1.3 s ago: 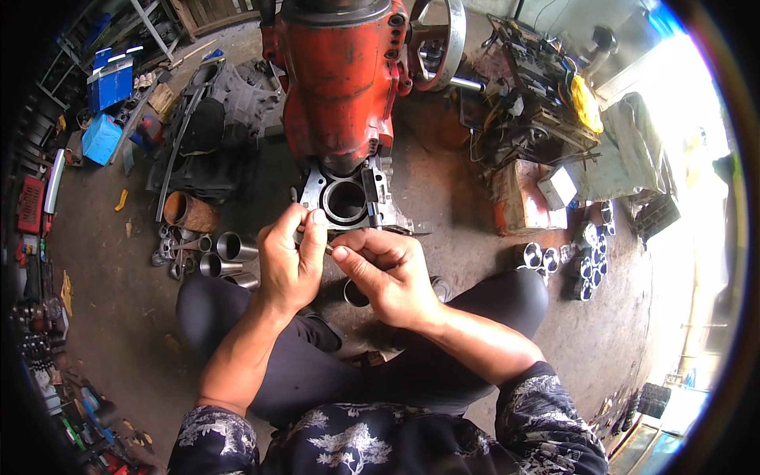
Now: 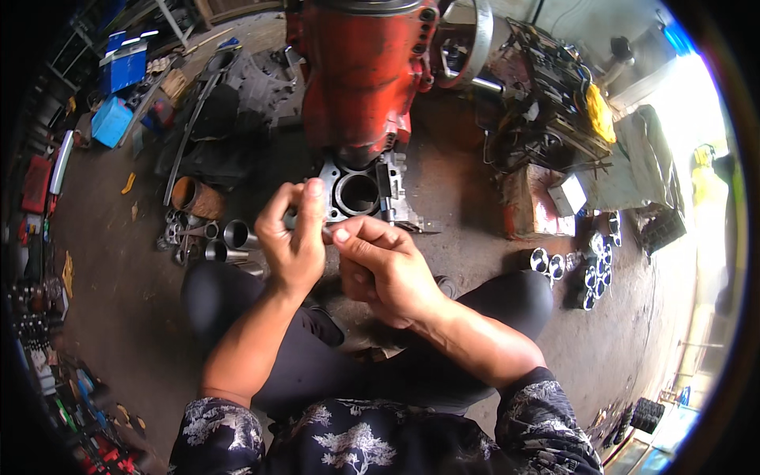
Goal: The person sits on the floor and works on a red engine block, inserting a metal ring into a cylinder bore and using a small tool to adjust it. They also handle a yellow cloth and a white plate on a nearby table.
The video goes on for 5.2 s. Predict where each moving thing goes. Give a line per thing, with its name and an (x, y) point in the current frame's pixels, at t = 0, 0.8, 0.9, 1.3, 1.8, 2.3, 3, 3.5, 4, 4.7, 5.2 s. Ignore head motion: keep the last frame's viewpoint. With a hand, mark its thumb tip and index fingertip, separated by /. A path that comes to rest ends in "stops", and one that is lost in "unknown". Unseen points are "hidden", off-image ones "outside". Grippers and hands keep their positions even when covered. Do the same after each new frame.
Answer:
small cylindrical metal tool holder: (292, 218) (281, 282) (281, 284) (284, 283) (287, 223) (302, 197) (307, 189) (325, 203) (328, 208) (326, 216) (322, 216)
thin hex key: (329, 230) (326, 286) (325, 290) (328, 287) (409, 243) hidden hidden hidden hidden hidden hidden
thicker silver hex key: hidden hidden hidden hidden hidden hidden (482, 151) (357, 190) (349, 215) (346, 224) (343, 224)
left hand: (315, 181)/(319, 212) (309, 243)/(301, 266) (311, 245)/(302, 268) (315, 246)/(302, 270) (318, 191)/(308, 221) (333, 173)/(324, 202) (290, 161)/(321, 173) (304, 172)/(340, 181) (315, 177)/(347, 188) (320, 185)/(338, 212) (319, 188)/(349, 203)
right hand: (341, 231)/(331, 236) (337, 296)/(323, 293) (335, 298)/(323, 294) (342, 288)/(328, 293) (424, 210)/(406, 228) (485, 141)/(493, 120) (485, 137)/(478, 134) (365, 212)/(358, 199) (354, 223)/(346, 221) (352, 238)/(349, 233) (351, 236)/(347, 230)

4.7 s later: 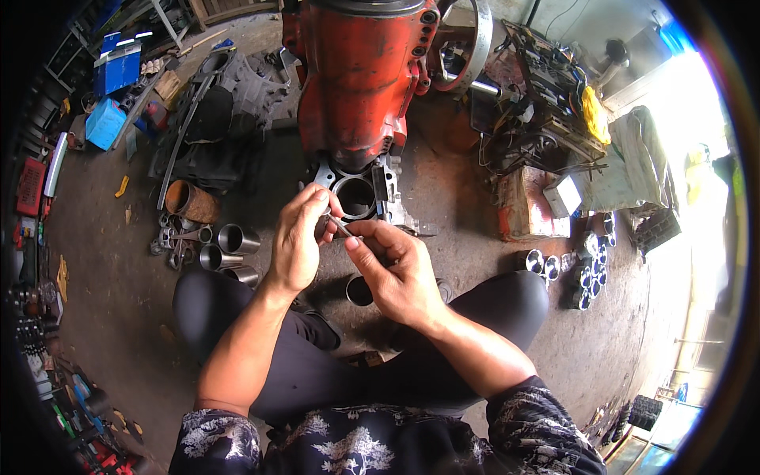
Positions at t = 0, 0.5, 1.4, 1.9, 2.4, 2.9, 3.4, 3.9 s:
small cylindrical metal tool holder: (323, 221) (319, 221) hidden hidden hidden hidden (317, 218) (311, 269)
thicker silver hex key: (343, 229) (340, 229) (349, 255) (350, 254) (348, 256) (347, 259) (338, 234) (332, 275)
left hand: (317, 190)/(335, 217) (315, 192)/(346, 207) (334, 226)/(334, 241) (336, 226)/(335, 242) (330, 227)/(336, 243) (327, 231)/(335, 248) (299, 187)/(325, 208) (299, 259)/(319, 261)
right hand: (350, 243)/(346, 238) (349, 241)/(344, 235) (359, 265)/(351, 257) (359, 262)/(351, 260) (357, 266)/(351, 258) (357, 269)/(350, 263) (349, 244)/(343, 242) (345, 284)/(333, 280)

